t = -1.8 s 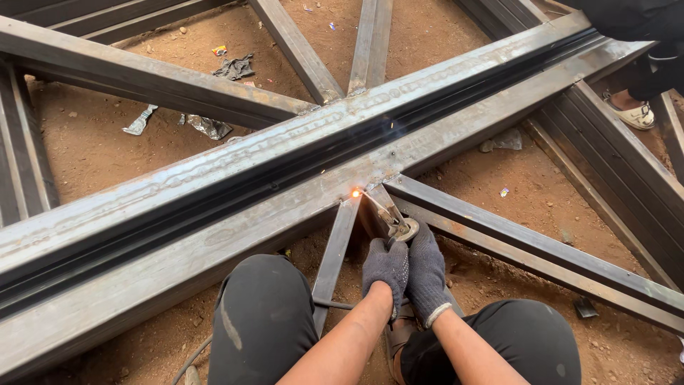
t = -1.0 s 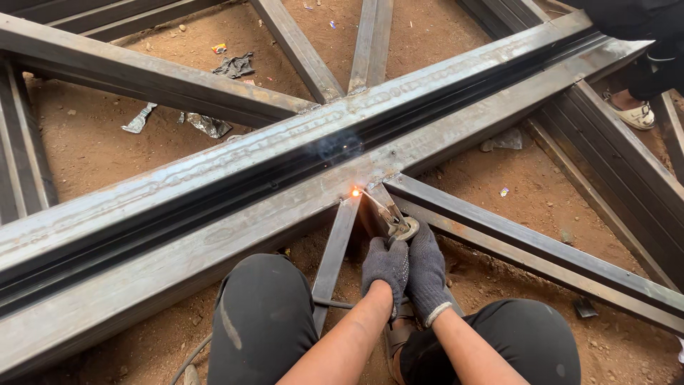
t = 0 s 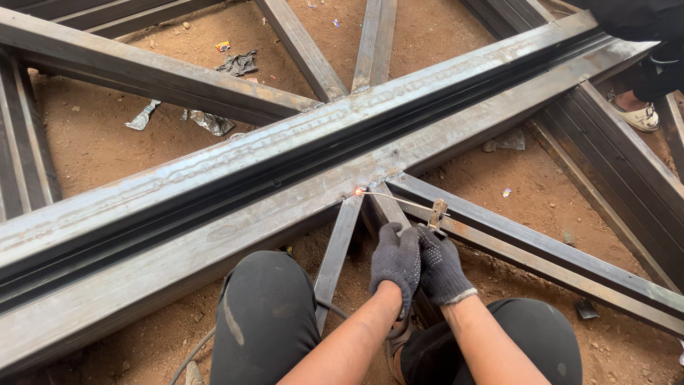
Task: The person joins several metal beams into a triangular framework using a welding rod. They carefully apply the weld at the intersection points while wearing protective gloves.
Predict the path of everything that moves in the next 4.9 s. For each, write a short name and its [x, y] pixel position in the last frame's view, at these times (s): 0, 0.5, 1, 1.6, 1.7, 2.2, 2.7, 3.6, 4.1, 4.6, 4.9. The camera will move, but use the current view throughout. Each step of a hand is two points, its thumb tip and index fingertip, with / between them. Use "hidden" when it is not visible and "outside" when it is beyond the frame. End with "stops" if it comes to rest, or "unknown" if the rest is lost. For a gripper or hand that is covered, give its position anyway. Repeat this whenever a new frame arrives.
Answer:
welding electrode holder with rod: [434, 222] [439, 220] [435, 229] [416, 227] [413, 225] [411, 227] [409, 225] [409, 226] [411, 225] [409, 225] [414, 222]
left hand: [411, 230]/[397, 230] [420, 238]/[381, 230] [429, 240]/[380, 224] [424, 251]/[394, 238] [422, 250]/[393, 238] [419, 250]/[393, 240] [418, 248]/[391, 238] [416, 247]/[391, 236] [417, 249]/[392, 239] [417, 247]/[394, 239] [419, 247]/[390, 235]
right hand: [415, 229]/[411, 228] [408, 232]/[411, 223] [416, 232]/[406, 223] [431, 224]/[421, 222] [434, 221]/[413, 225] [433, 221]/[409, 228] [431, 219]/[407, 226] [429, 220]/[406, 223] [435, 220]/[410, 222] [431, 222]/[408, 226] [426, 222]/[419, 215]

